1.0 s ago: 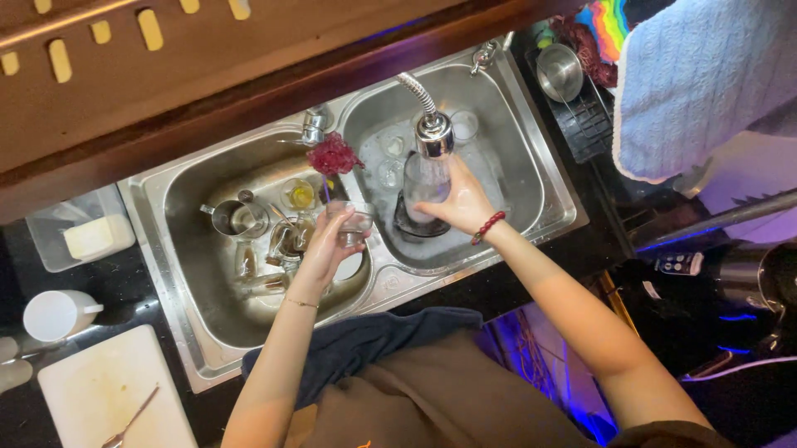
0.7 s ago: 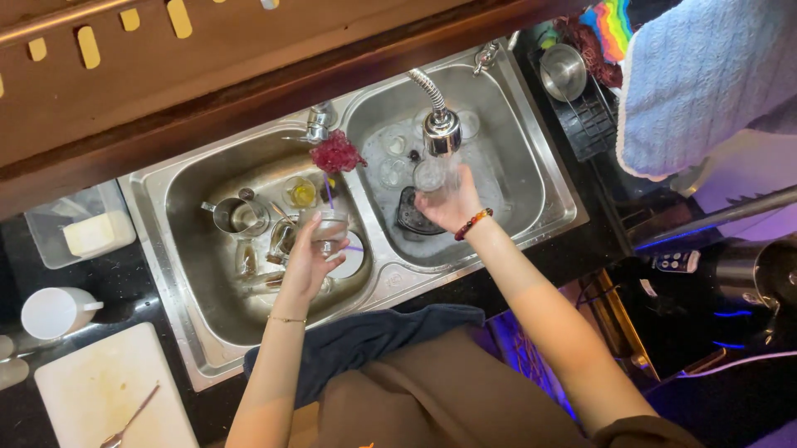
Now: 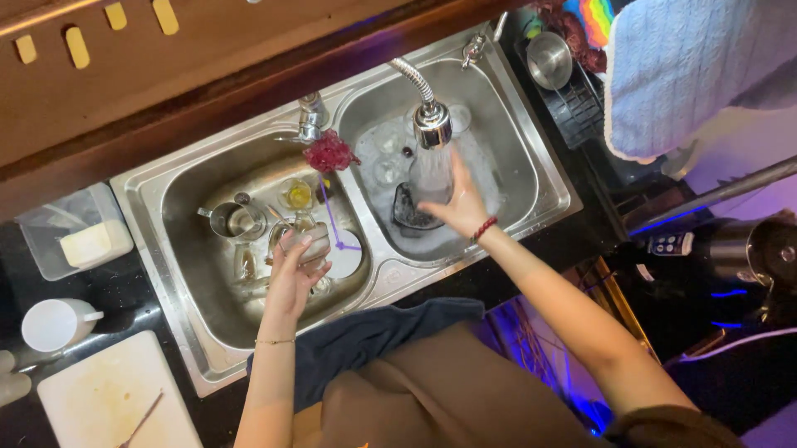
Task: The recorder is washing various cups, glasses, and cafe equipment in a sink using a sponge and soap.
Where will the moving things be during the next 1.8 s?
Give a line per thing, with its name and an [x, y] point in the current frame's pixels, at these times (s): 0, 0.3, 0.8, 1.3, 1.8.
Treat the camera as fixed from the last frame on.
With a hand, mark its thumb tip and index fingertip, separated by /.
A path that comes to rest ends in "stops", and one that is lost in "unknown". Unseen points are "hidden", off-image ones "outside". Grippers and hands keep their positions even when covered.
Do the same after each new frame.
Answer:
tall clear plastic cup: [431, 178] [420, 191] [425, 182] [407, 181] [414, 181]
small clear glass: [309, 244] [310, 245] [356, 189] [350, 160] hidden
left hand: [304, 247]/[294, 233] [298, 237]/[305, 233] [347, 188]/[359, 183] [351, 162]/[339, 162] [365, 173]/[402, 167]
right hand: [422, 202]/[460, 140] [408, 200]/[444, 147] [460, 168]/[444, 170] [408, 181]/[407, 179] [407, 206]/[414, 199]

